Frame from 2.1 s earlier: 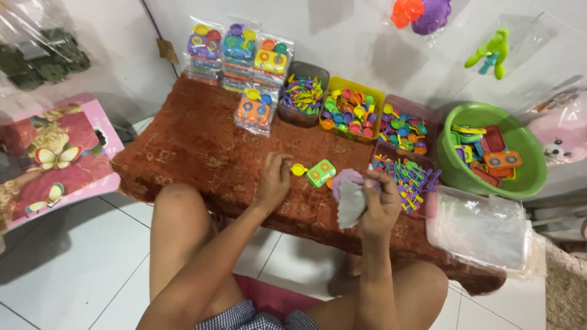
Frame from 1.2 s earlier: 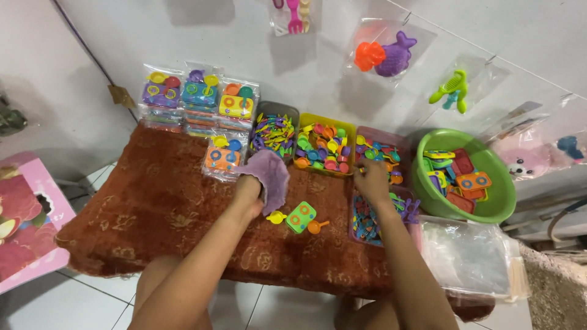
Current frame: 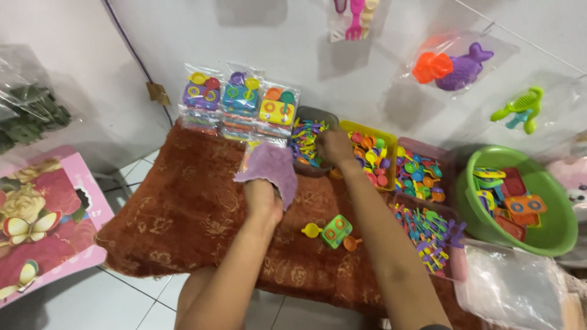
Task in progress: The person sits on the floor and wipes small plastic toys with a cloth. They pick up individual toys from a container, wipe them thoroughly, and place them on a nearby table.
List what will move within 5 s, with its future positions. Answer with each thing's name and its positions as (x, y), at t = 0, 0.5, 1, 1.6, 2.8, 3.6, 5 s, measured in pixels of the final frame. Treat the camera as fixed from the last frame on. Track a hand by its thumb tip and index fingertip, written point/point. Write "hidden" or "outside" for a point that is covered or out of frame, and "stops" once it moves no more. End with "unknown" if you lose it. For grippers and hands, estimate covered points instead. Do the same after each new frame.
purple cloth: (271, 170) (271, 168) (271, 168) (270, 166) (370, 211) (348, 199) (350, 208)
left hand: (270, 166)/(264, 153) (274, 166)/(274, 155) (270, 165)/(280, 157) (264, 160)/(285, 154) (368, 178)/(382, 184) (337, 184)/(350, 187) (334, 180)/(357, 189)
right hand: (318, 144)/(318, 143) (308, 156)/(307, 150) (318, 137)/(321, 142) (314, 139)/(309, 137) (388, 207)/(385, 204) (354, 216)/(351, 216) (373, 197)/(366, 197)

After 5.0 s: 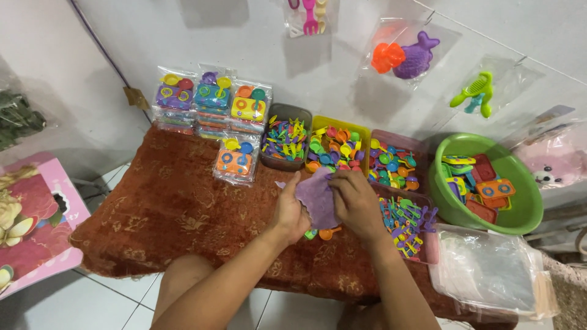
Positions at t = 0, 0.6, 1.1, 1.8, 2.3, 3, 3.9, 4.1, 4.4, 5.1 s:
right hand: (335, 183)/(328, 183) (324, 197)/(318, 196) (333, 194)/(327, 195) (325, 195)/(317, 196) (329, 194)/(322, 193) (329, 194)/(323, 192) (324, 202)/(318, 202) (332, 192)/(327, 191) (332, 193)/(327, 191) (329, 198)/(322, 190)

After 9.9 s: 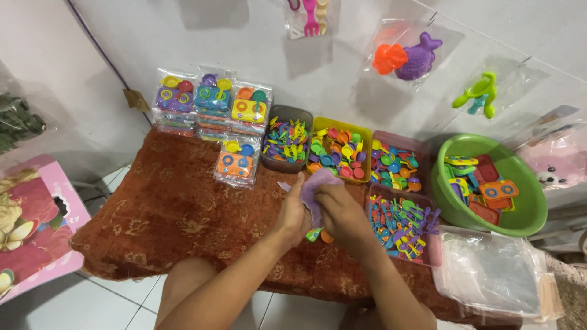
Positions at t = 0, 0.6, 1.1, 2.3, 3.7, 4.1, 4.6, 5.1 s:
right hand: (320, 202)/(314, 199) (327, 194)/(322, 192) (325, 198)/(321, 197) (329, 191)/(328, 188) (328, 191)/(327, 190) (324, 192)/(322, 192) (317, 197)/(318, 196) (320, 193)/(318, 191)

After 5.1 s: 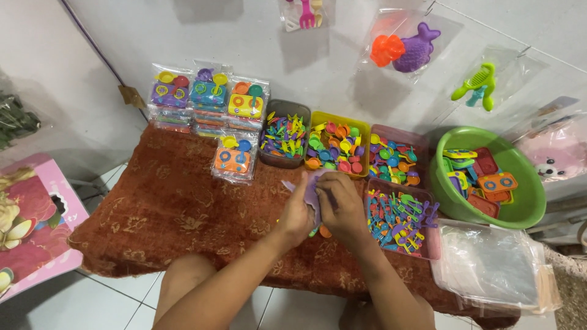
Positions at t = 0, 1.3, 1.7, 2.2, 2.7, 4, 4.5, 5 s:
right hand: (317, 188)/(316, 187) (336, 185)/(329, 188) (334, 182)/(327, 185) (320, 196)/(315, 198) (334, 187)/(325, 188) (319, 195)/(315, 195) (330, 189)/(329, 188) (323, 198)/(321, 197)

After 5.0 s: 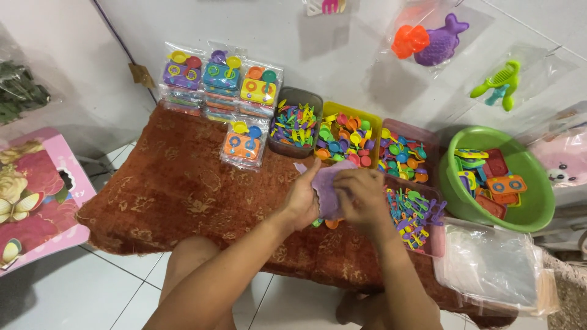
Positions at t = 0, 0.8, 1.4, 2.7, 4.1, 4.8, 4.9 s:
purple cloth: (329, 187) (313, 167) (246, 128) (250, 131) (250, 136) (315, 177) (318, 175)
small purple toy utensils: hidden (351, 173) hidden (333, 193) (333, 193) hidden hidden
small teal toy utensil: hidden hidden hidden hidden (303, 109) (317, 176) (325, 167)
left hand: (320, 161)/(336, 169) (287, 139)/(311, 144) (202, 111)/(232, 105) (214, 114)/(237, 110) (218, 119)/(241, 116) (296, 152)/(321, 155) (302, 151)/(324, 156)
right hand: (335, 190)/(332, 188) (353, 173)/(354, 170) (320, 196)/(327, 191) (312, 122)/(315, 114) (303, 112)/(306, 107) (320, 179)/(317, 173) (329, 174)/(324, 170)

